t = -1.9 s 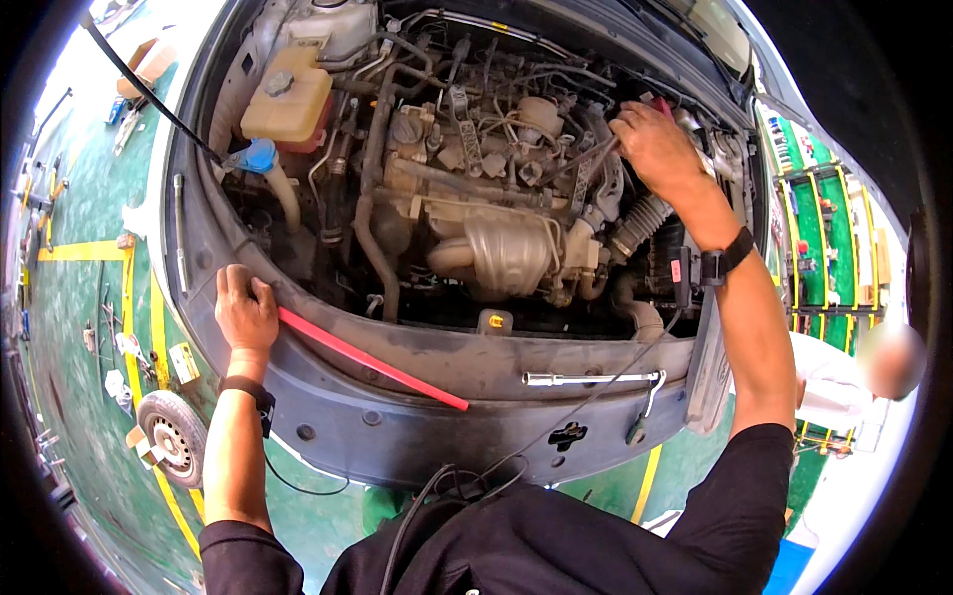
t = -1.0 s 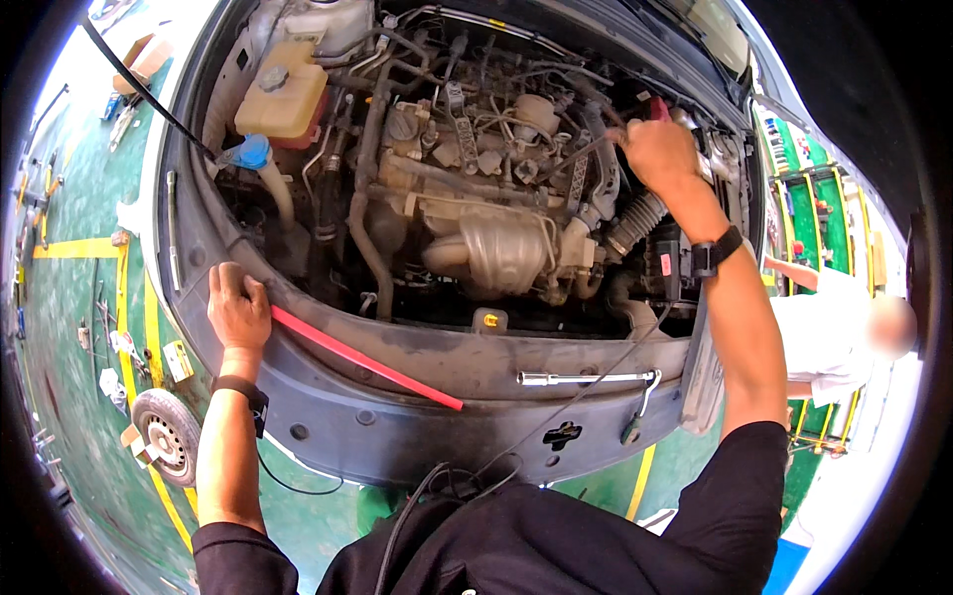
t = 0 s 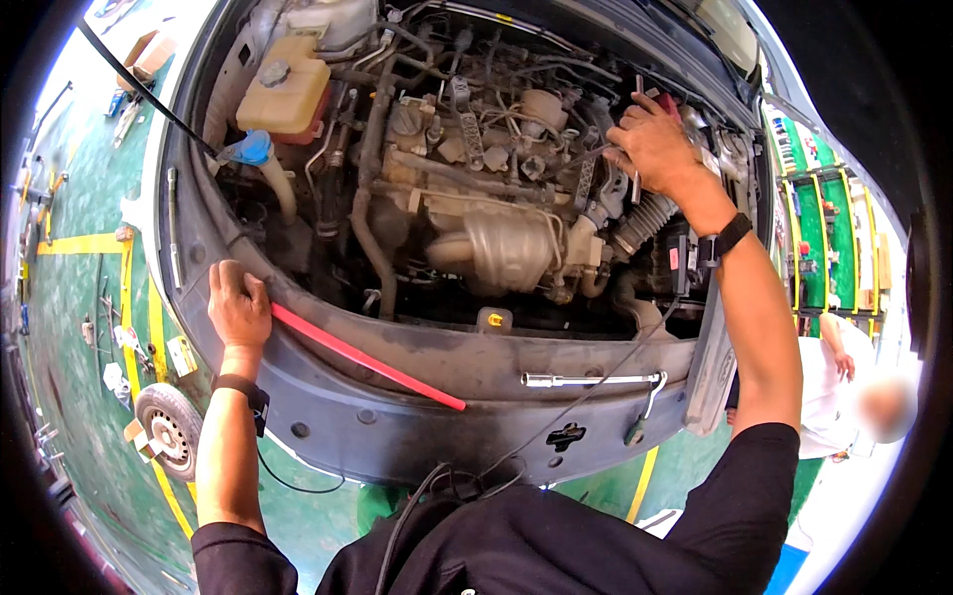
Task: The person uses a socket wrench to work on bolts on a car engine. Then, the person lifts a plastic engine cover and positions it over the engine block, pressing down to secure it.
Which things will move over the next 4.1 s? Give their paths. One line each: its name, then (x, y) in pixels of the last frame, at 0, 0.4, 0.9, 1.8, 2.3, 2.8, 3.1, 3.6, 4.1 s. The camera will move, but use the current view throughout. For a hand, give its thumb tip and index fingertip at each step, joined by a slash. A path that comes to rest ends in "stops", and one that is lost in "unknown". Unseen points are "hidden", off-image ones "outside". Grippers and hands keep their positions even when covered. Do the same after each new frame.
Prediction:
T-handle socket wrench: (587, 156) (599, 174) (597, 155) (594, 132) (592, 136) (587, 139) (591, 143) (588, 146) (657, 145)
left hand: (247, 274)/(242, 272) (245, 277)/(240, 273) (240, 276)/(234, 271) (589, 152)/(575, 142) (581, 145)/(576, 138) (574, 145)/(569, 138) (576, 150)/(573, 140) (574, 152)/(571, 140) (589, 174)/(610, 110)
right hand: (616, 149)/(622, 138) (615, 147)/(625, 154) (613, 153)/(619, 147) (612, 137)/(615, 133) (610, 136)/(610, 136) (609, 143)/(607, 145) (610, 144)/(609, 145) (605, 142)/(607, 149) (679, 142)/(687, 166)

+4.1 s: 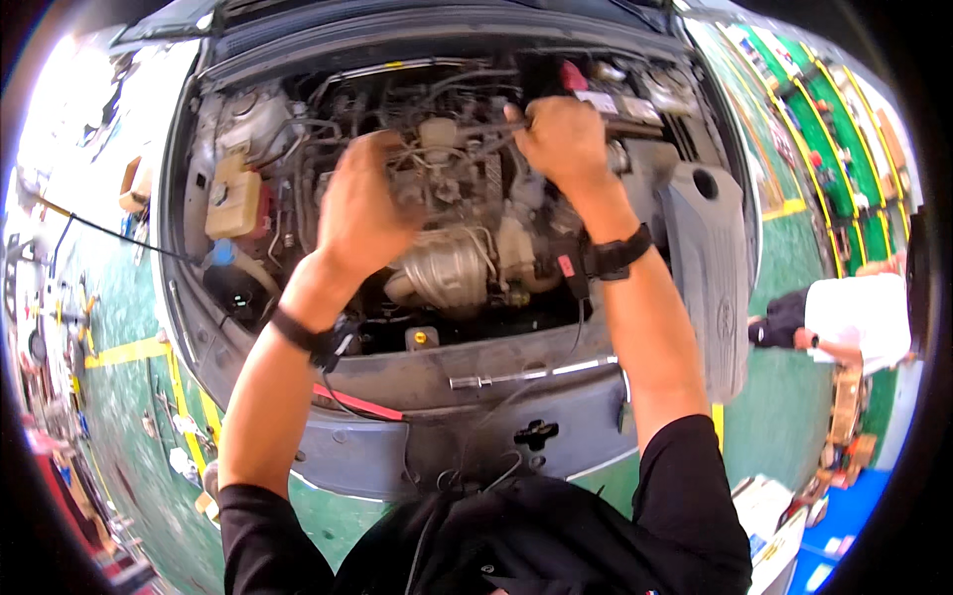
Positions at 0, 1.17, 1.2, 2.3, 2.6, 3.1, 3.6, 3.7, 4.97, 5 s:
T-handle socket wrench: (488, 129) (532, 438) stops
gray plastic engine cover: (712, 268) (709, 283) (708, 280) (484, 163) (415, 158) (431, 167) (430, 174) (424, 174) (279, 145) (272, 148)
left hand: (406, 196)/(392, 137) (461, 431)/(456, 423) (463, 431)/(457, 421) (206, 214)/(267, 205) (226, 200)/(247, 193) (307, 206)/(311, 194) (315, 206)/(308, 194) (310, 206)/(298, 198) (242, 170)/(254, 162) (239, 174)/(250, 166)
right hand: (510, 114)/(540, 130) (682, 375)/(675, 373) (690, 373)/(681, 368) (743, 199)/(726, 166) (619, 133)/(606, 134) (581, 147)/(579, 146) (566, 157)/(566, 160) (558, 156)/(560, 162) (593, 106)/(598, 93) (592, 108)/(597, 95)

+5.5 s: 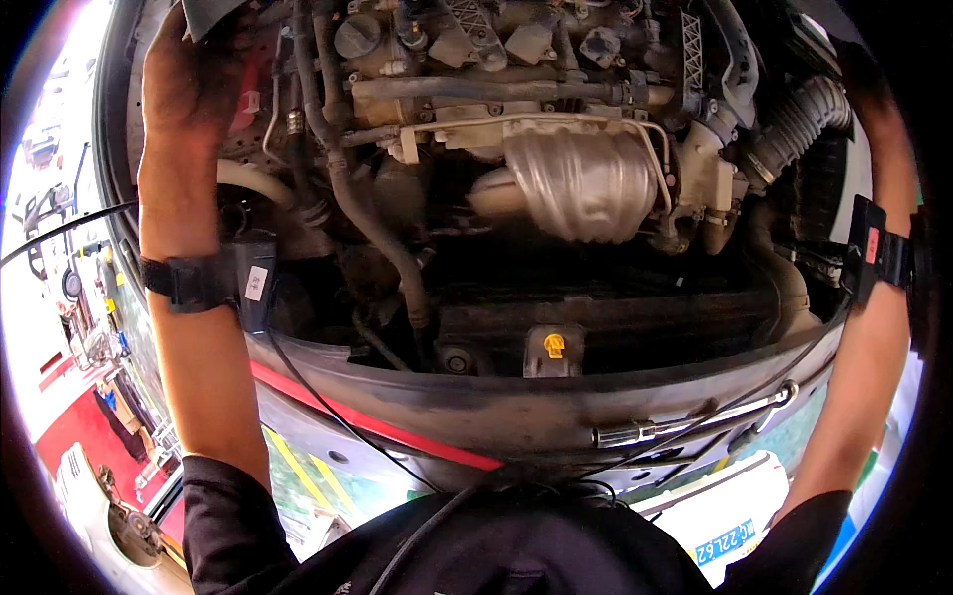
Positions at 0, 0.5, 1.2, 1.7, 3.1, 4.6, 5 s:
gray plastic engine cover: (216, 12) (586, 7) (564, 38) (542, 12) outside outside outside
left hand: (184, 18)/outside (247, 47)/(243, 22) (289, 87)/(292, 71) (317, 97)/(311, 82) (206, 11)/outside (290, 61)/(308, 64) (311, 66)/(330, 73)

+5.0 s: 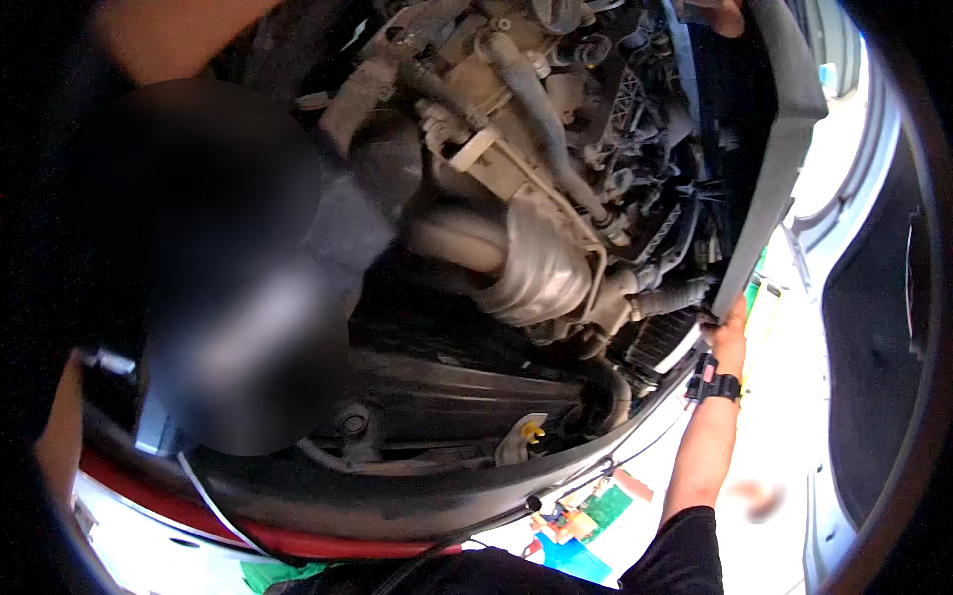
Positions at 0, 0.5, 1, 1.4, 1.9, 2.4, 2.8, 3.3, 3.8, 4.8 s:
gray plastic engine cover: (782, 134) (740, 134) (627, 138) (630, 112) (622, 131) (609, 131) (634, 131) (696, 173) (670, 165) (688, 139)
left hand: outside outside/(490, 6) outside/(498, 1) outside (615, 48)/outside (673, 123)/(688, 64) (668, 105)/(688, 52) (652, 91)/(683, 46) (657, 88)/(692, 54) (548, 64)/outside
right hand: (731, 273)/(719, 283) (729, 270)/(711, 270) (702, 278)/(684, 268) (686, 265)/(663, 251) (666, 258)/(649, 248) (660, 254)/(647, 247) (698, 265)/(686, 268) (810, 207)/(798, 217) (743, 199)/(733, 206) (753, 162)/(741, 181)

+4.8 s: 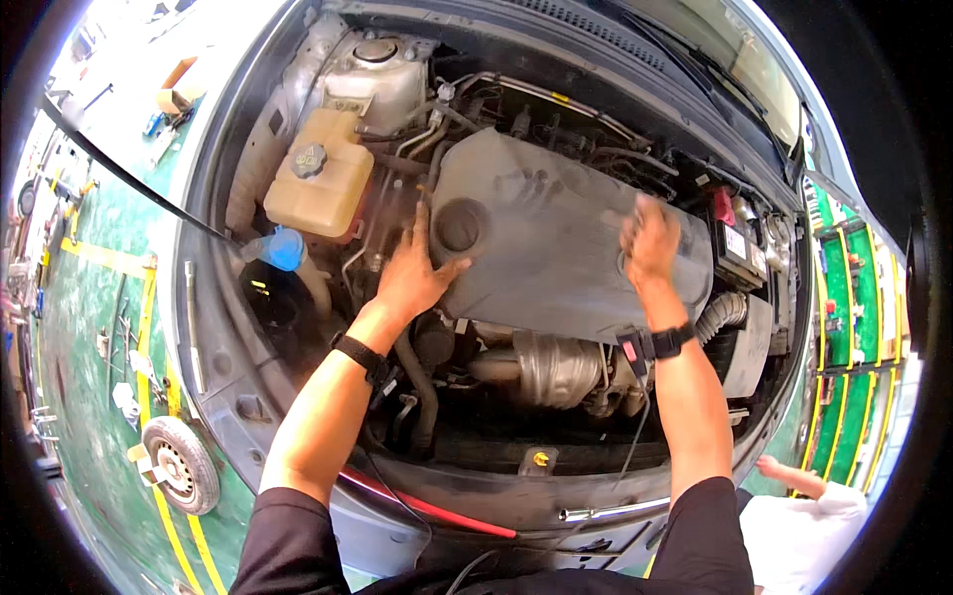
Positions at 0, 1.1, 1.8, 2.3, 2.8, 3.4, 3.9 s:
left hand: (466, 264)/(413, 204) (465, 274)/(424, 212) (444, 234)/(429, 250) (427, 210)/(442, 225) (434, 223)/(424, 230) (439, 203)/(437, 215) (443, 197)/(440, 215)
right hand: (646, 201)/(645, 224) (520, 221)/(525, 248) (516, 215)/(526, 241) (512, 214)/(522, 237) (508, 219)/(522, 243) stops

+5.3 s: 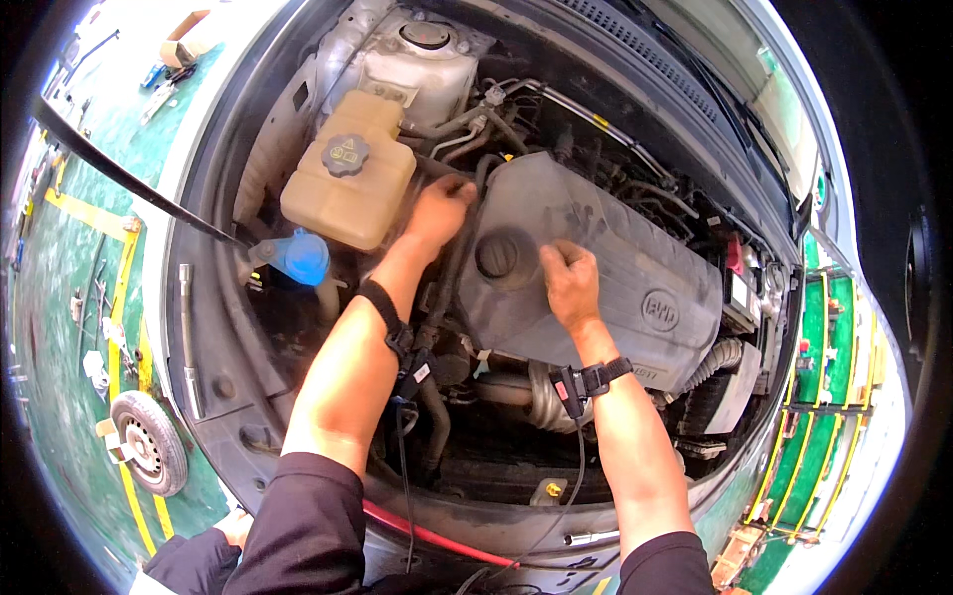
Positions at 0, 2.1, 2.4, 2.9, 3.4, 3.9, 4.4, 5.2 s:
T-handle socket wrench: hidden (547, 551) (599, 566) (656, 571) (657, 568) outside outside outside
gray plastic engine cover: (593, 271) (623, 303) stops
red pipe: (435, 540) (606, 544) (609, 516) (612, 525) outside outside outside (212, 351)
chrome ratchet with extension bar: (603, 537) (603, 537) (603, 537) (663, 540) (664, 594) outside outside outside
left hand: (471, 183)/(460, 183) (602, 536)/(611, 518) (604, 517)/(613, 498) (608, 529)/(602, 512) outside outside outside (219, 353)/(194, 328)
right hand: (543, 247)/(553, 268) (571, 558)/(574, 551) (601, 582)/(610, 578) (640, 577)/(638, 575) (644, 576)/(641, 576) outside outside outside

